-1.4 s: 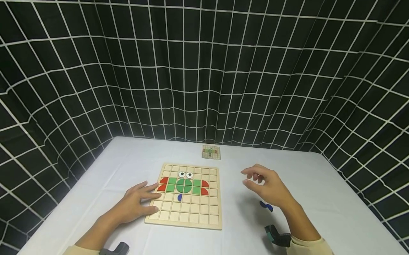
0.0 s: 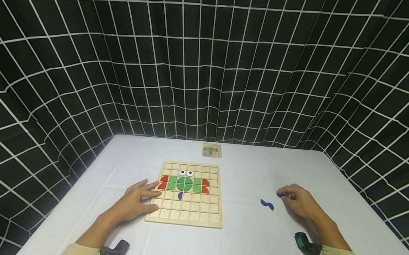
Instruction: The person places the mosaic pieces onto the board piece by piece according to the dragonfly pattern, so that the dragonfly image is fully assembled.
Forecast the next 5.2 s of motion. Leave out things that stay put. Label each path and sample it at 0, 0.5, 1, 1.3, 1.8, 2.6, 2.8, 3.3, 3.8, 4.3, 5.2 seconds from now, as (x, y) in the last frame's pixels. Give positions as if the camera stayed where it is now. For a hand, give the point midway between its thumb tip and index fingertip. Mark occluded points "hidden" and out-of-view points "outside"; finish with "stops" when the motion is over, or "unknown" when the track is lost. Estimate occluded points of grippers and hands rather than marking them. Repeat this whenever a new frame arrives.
blue semicircle mosaic piece: (281, 195) (281, 194) (281, 191) (277, 183) (254, 177) (204, 179) (196, 182) (187, 187) (185, 192) (185, 194) (184, 196)
right hand: (285, 196) (282, 196) (282, 193) (279, 184) (256, 180) (204, 181) (196, 183) (187, 187) (186, 194) (185, 195) (199, 178)

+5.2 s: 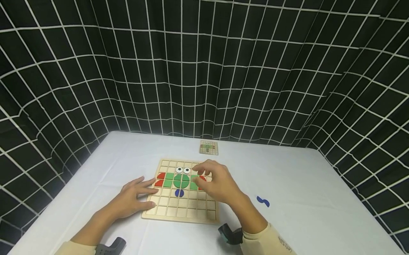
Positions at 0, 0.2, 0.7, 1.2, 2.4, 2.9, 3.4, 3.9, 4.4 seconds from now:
blue semicircle mosaic piece: (260, 200) (260, 200) (260, 200) (260, 200) (263, 200) (260, 198) (261, 194) (242, 183) (207, 180)
right hand: (197, 176) (207, 174) (244, 176) (260, 187) (263, 201) (262, 200) (263, 197) (245, 185) (210, 184)

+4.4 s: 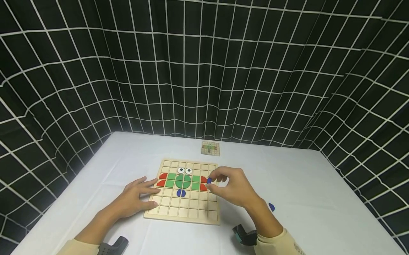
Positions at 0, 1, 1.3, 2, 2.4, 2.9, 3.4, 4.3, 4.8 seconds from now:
blue semicircle mosaic piece: (209, 181) (177, 198) (177, 199) stops
right hand: (212, 184) (179, 202) (179, 202) (180, 203) (188, 191) (222, 178) (259, 183) (270, 205) (271, 207)

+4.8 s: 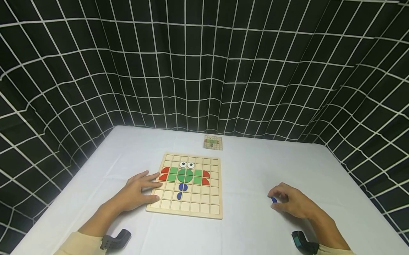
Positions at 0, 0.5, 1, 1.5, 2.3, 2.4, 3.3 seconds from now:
blue semicircle mosaic piece: (274, 200) (275, 200) (276, 199) (273, 186) (229, 177) (224, 176) (186, 189)
right hand: (274, 202) (276, 202) (276, 201) (274, 187) (229, 179) (223, 178) (187, 189)

